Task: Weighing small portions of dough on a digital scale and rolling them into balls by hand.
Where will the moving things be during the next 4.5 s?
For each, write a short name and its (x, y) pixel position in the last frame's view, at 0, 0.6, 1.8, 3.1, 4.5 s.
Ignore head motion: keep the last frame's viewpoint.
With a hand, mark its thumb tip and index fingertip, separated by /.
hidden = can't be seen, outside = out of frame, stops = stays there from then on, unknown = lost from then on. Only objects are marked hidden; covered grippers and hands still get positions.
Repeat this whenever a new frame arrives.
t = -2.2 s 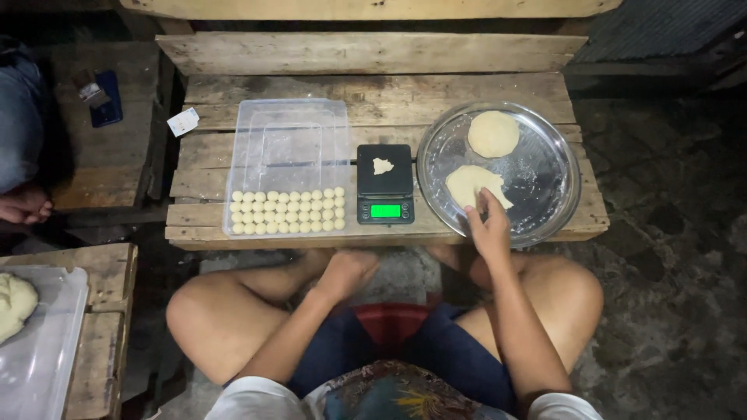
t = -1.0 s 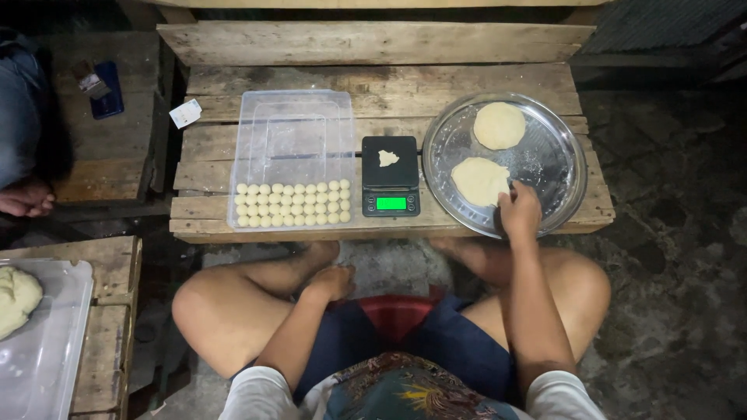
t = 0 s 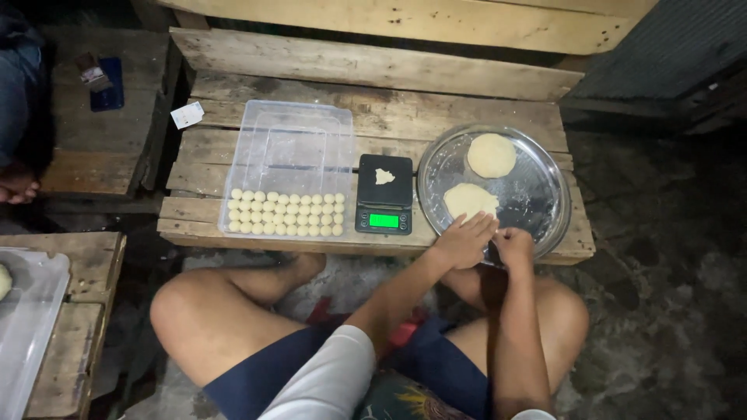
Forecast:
tiny dough scrap: hidden (513, 236) (393, 186) (391, 192) (391, 192)
left hand: (483, 253)/(500, 221) (485, 250)/(494, 229) (399, 308)/(406, 297) (396, 313)/(401, 306) (389, 316)/(382, 305)
right hand: (496, 233)/(497, 233) (515, 227)/(511, 229) (392, 187)/(395, 179) (430, 188)/(428, 173) (494, 224)/(502, 223)

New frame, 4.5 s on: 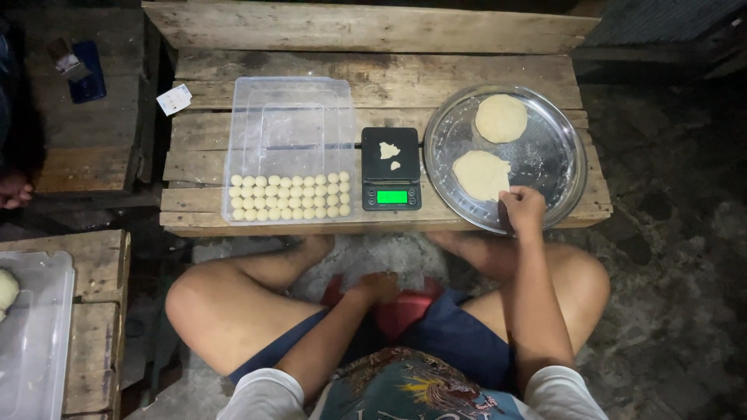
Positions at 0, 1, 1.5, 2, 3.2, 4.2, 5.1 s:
right hand: (505, 191)/(513, 188) (510, 168)/(502, 169) (404, 157)/(405, 162) (392, 147)/(402, 157) (542, 189)/(544, 185) (510, 188)/(517, 184) (530, 170)/(527, 171)

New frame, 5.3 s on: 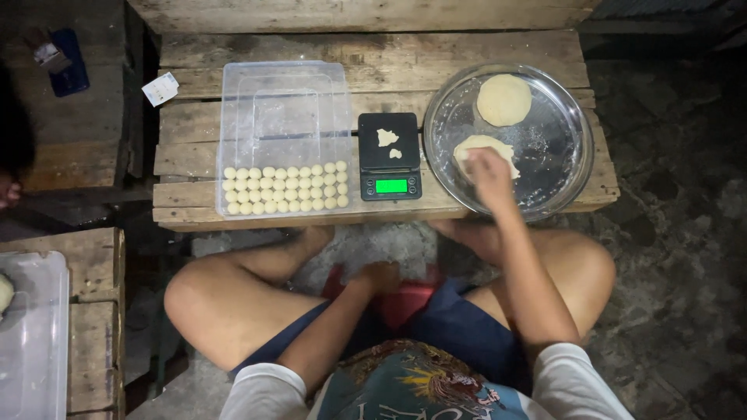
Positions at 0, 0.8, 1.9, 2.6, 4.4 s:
small dough portion: (386, 138) (386, 138) (386, 139) (399, 228) hidden
left hand: (402, 277)/(393, 276) (405, 282)/(394, 279) (405, 282)/(397, 276) (384, 222)/(412, 234) (410, 311)/(424, 246)
right hand: (474, 154)/(465, 160) (407, 132)/(411, 127) (396, 158)/(379, 134) (405, 224)/(407, 222) (434, 258)/(423, 220)

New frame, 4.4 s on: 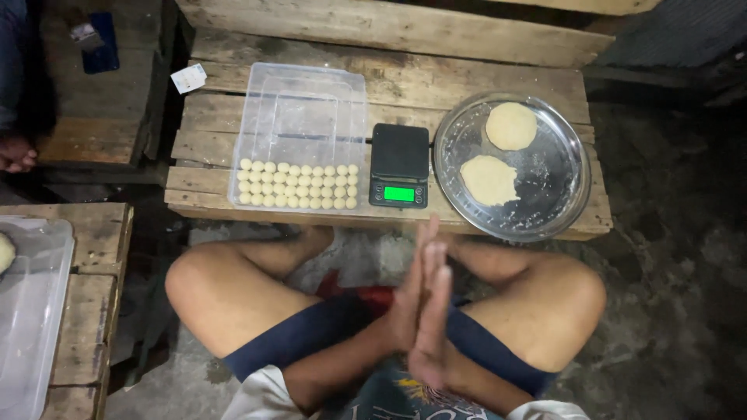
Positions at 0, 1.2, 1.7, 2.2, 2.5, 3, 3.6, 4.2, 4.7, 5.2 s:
small dough portion: hidden hidden hidden hidden hidden (381, 277) (345, 160) hidden hidden (359, 162)
left hand: (417, 307)/(433, 249) (437, 276)/(438, 242) (442, 255)/(447, 239) (419, 254)/(442, 247) (405, 260)/(427, 246) (383, 265)/(387, 264) (353, 161)/(351, 153) (360, 166)/(357, 160) (372, 184)/(364, 159) (479, 245)/(489, 227)
right hand: (440, 263)/(434, 225) (434, 273)/(454, 223) (436, 288)/(465, 234) (416, 263)/(438, 245) (423, 285)/(449, 239) (461, 265)/(494, 224) (585, 249)/(616, 242) (547, 237)/(578, 221) (532, 233)/(559, 215) (512, 201)/(530, 192)

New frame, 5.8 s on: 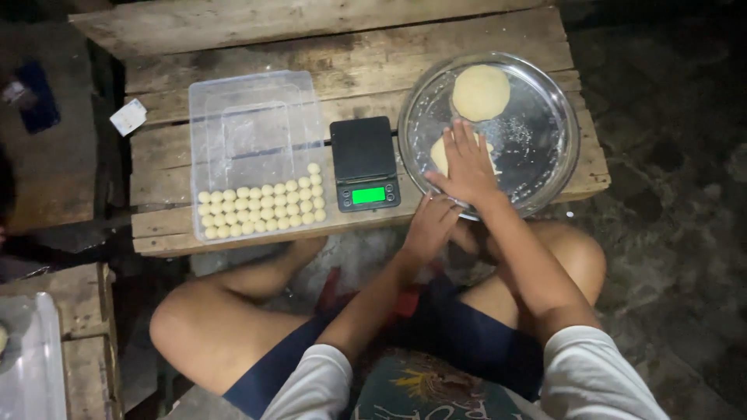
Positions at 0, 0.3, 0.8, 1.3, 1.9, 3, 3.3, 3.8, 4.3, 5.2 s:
small dough portion: hidden hidden hidden hidden hidden (504, 173) (465, 188) (373, 149) (351, 154) (351, 154)
left hand: (461, 218)/(463, 204) (459, 217)/(460, 207) (458, 217)/(457, 212) (484, 200)/(482, 155) (484, 196)/(483, 151) (473, 190)/(474, 160) (472, 200)/(470, 187) (376, 159)/(374, 149) (368, 188)/(366, 176) (385, 284)/(380, 286)
right hand: (425, 172)/(446, 129) (466, 131)/(453, 123) (471, 146)/(480, 131) (479, 151)/(482, 149) (490, 148)/(499, 143) (505, 175)/(508, 159) (469, 187)/(465, 170) (487, 189)/(481, 170) (507, 176)/(503, 164) (489, 149)/(491, 148)

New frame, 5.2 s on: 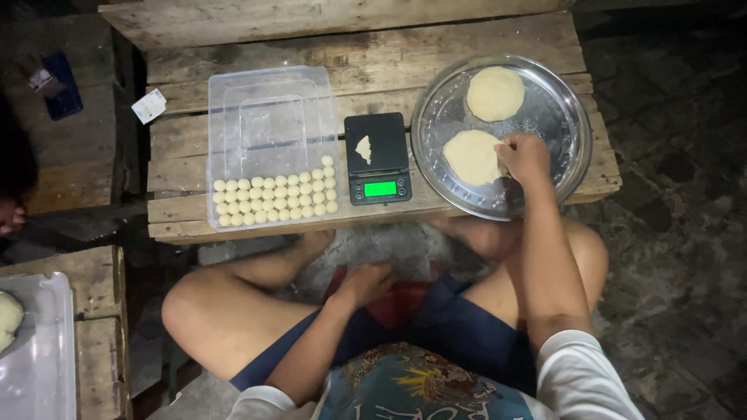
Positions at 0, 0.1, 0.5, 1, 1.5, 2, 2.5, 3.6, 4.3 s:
tiny dough scrap: hidden hidden (503, 156) (459, 164) (382, 148) stops
right hand: (499, 147)/(500, 145) (501, 148)/(502, 148) (513, 153)/(513, 159) (468, 162)/(460, 164) (385, 148)/(388, 149) (430, 138)/(435, 127) (496, 147)/(500, 146) (459, 142)/(448, 143) (384, 147)/(384, 149)

